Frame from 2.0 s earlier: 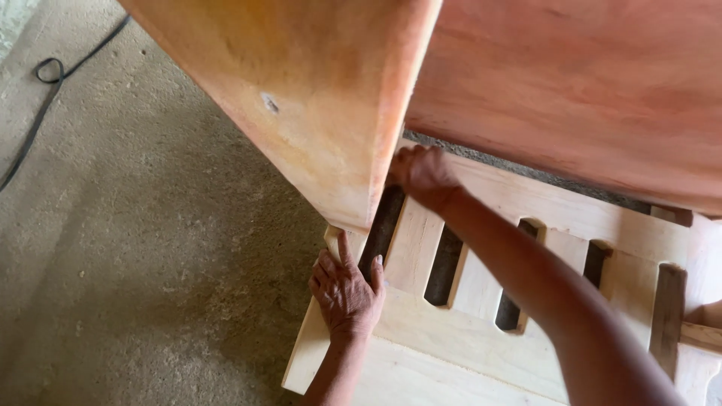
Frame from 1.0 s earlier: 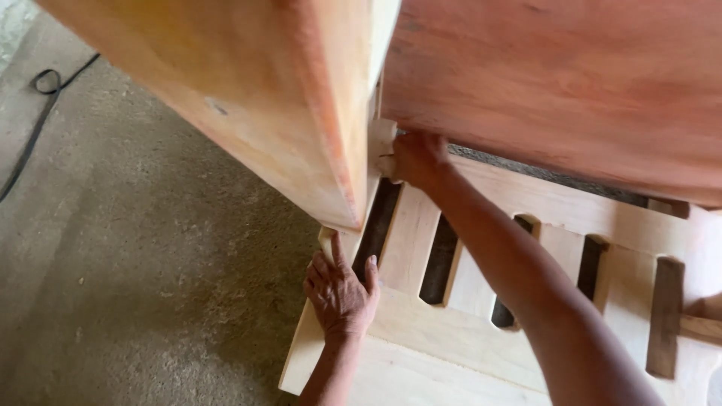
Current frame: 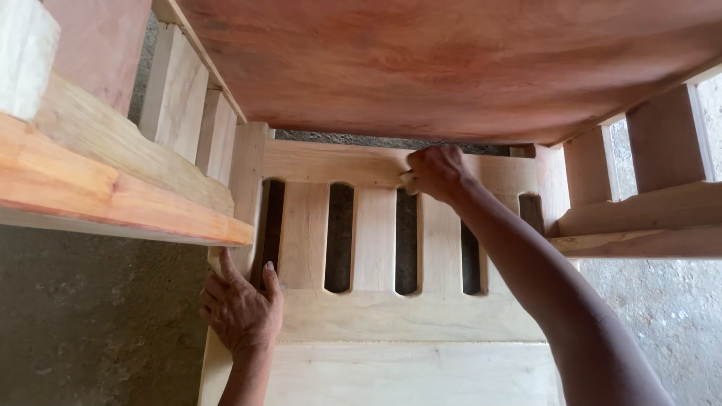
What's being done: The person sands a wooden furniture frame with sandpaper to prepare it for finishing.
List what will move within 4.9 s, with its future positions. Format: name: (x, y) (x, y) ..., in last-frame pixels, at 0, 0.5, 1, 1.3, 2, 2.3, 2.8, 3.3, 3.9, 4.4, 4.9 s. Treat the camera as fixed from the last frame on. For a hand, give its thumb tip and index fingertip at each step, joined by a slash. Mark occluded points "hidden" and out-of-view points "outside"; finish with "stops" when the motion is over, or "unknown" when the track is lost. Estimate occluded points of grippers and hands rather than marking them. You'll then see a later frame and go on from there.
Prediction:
folded piece of sandpaper: (410, 180) (414, 177) (444, 174) (423, 180) (417, 183) (411, 189) (424, 185) (423, 178) (378, 268) (362, 203) (406, 187)
left hand: (268, 267)/(219, 249) (268, 267)/(219, 250) (270, 267)/(221, 251) (269, 268)/(221, 250) (269, 267)/(221, 250) (270, 268)/(222, 251) (270, 266)/(220, 248) (270, 266)/(221, 248) (315, 285)/(287, 258) (372, 203)/(359, 197) (420, 189)/(397, 178)
right hand: (414, 195)/(424, 179) (410, 195)/(426, 177) (433, 179)/(451, 167) (416, 189)/(431, 174) (409, 192)/(424, 179) (405, 194)/(418, 191) (422, 190)/(436, 179) (424, 183)/(430, 172) (381, 271)/(381, 260) (534, 277)/(564, 270) (530, 271)/(529, 279)

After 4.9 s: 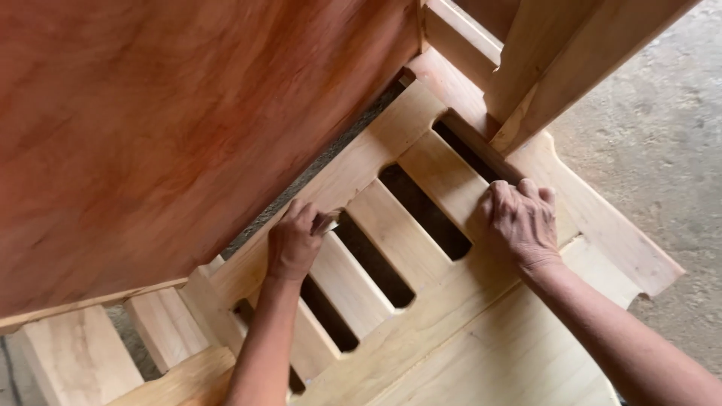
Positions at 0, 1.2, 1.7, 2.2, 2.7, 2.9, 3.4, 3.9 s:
folded piece of sandpaper: (326, 221) (323, 218) (325, 216) (325, 217) (317, 221) (293, 268) (394, 191) (335, 204)
left hand: (336, 213)/(315, 218) (335, 210)/(312, 213) (333, 213)/(317, 221) (337, 210)/(313, 216) (324, 219)/(308, 208) (294, 267)/(304, 263) (374, 273)/(318, 270) (366, 272)/(304, 273)
right hand: (489, 195)/(496, 202) (489, 198)/(495, 204) (486, 196)/(494, 203) (488, 195)/(494, 205) (486, 197)/(493, 204) (482, 206)/(489, 179) (378, 213)/(385, 197) (338, 218)/(332, 198)

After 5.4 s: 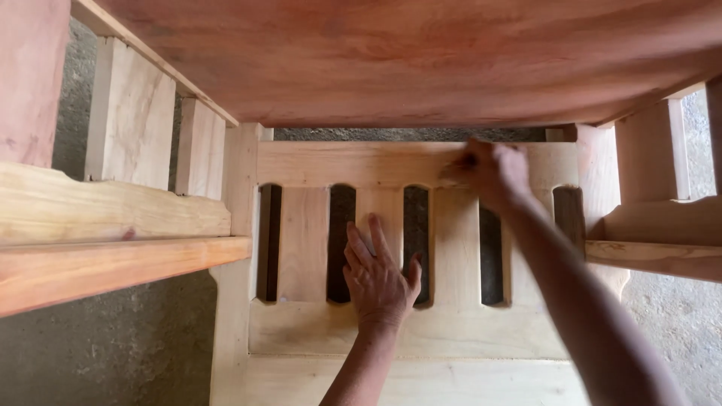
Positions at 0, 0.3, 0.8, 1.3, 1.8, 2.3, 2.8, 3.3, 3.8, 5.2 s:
folded piece of sandpaper: (458, 169) (455, 170) (403, 176) (430, 169) (453, 159) (384, 171) (386, 171) (402, 167) (371, 179) (468, 178)
right hand: (439, 173)/(456, 165) (430, 180)/(447, 164) (399, 188)/(413, 172) (405, 181)/(424, 167) (433, 163)/(450, 157) (370, 180)/(389, 169) (378, 180)/(397, 166) (381, 174)/(399, 165) (358, 182)/(380, 171) (450, 183)/(467, 174)

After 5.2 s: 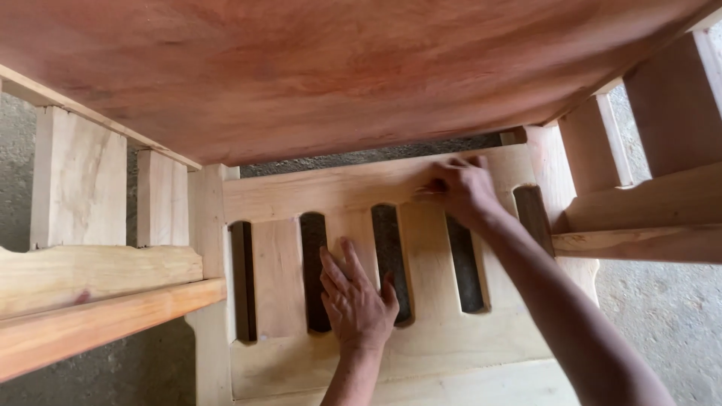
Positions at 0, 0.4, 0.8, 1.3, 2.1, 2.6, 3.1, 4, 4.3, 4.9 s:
folded piece of sandpaper: (432, 189) (437, 192) (421, 187) (383, 219) (366, 204) (422, 186) (431, 194) (436, 187) (441, 189) (441, 189)
left hand: (385, 276)/(338, 240) (387, 278)/(338, 236) (387, 278)/(339, 239) (379, 268)/(341, 242) (373, 208)/(362, 193) (433, 187)/(417, 179) (445, 193)/(422, 187) (447, 191)/(423, 188) (453, 190)/(431, 185) (450, 185)/(432, 185)
right hand: (416, 196)/(431, 186) (419, 199)/(438, 188) (409, 195)/(423, 184) (376, 219)/(393, 217) (519, 260)/(535, 251) (514, 257)/(524, 255) stops

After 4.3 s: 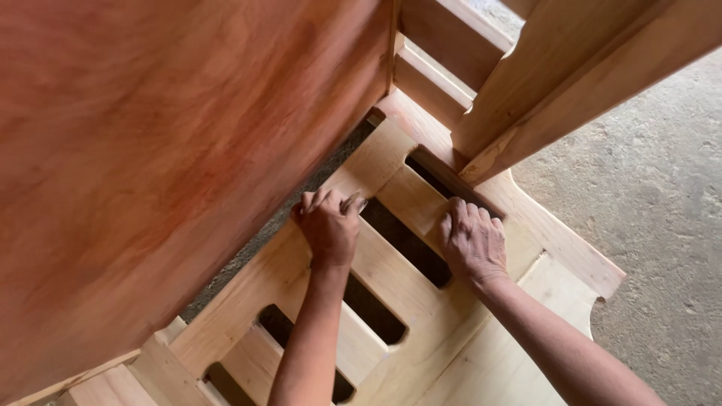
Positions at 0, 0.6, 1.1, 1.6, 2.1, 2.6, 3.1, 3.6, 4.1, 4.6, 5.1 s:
folded piece of sandpaper: (353, 204) (353, 205) (352, 203) (360, 195) (367, 191) (362, 193) (366, 193) (353, 203) (406, 297) (368, 191) (366, 179)
left hand: (362, 197)/(343, 207) (356, 197)/(343, 207) (354, 196)/(341, 205) (358, 193)/(346, 201) (363, 189)/(354, 195) (376, 185)/(351, 191) (377, 193)/(358, 192) (363, 205)/(349, 203) (382, 306)/(370, 276) (345, 288)/(293, 283) (343, 291)/(296, 282)
right hand: (446, 214)/(454, 206) (445, 214)/(453, 207) (447, 212)/(454, 205) (445, 215)/(452, 208) (445, 214)/(453, 206) (443, 212)/(453, 206) (445, 212)/(453, 205) (444, 213)/(452, 206) (408, 279)/(393, 270) (368, 195)/(371, 179) (365, 180)/(370, 165)

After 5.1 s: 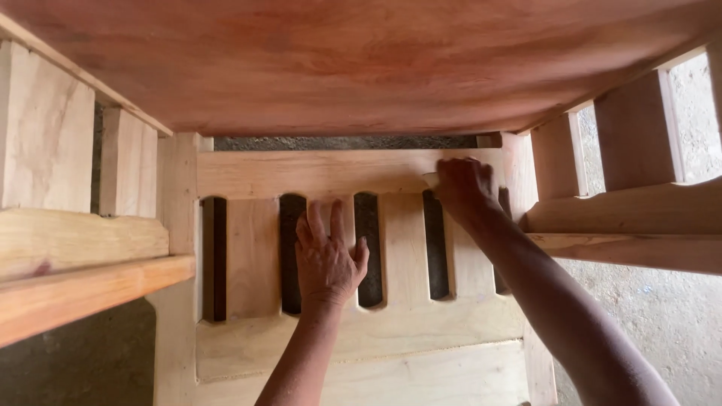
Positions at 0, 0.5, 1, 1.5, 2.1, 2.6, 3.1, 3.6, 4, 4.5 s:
folded piece of sandpaper: (432, 180) (469, 185) (452, 182) (451, 179) (456, 173) (429, 185) (464, 187) (451, 178) (448, 174) (468, 193)
right hand: (431, 180)/(444, 173) (452, 193)/(459, 190) (442, 188)/(458, 175) (439, 182)/(454, 172) (445, 193)/(461, 170) (424, 186)/(432, 176) (450, 205)/(472, 191) (436, 192)/(453, 175) (442, 191)/(460, 179) (452, 191)/(464, 184)

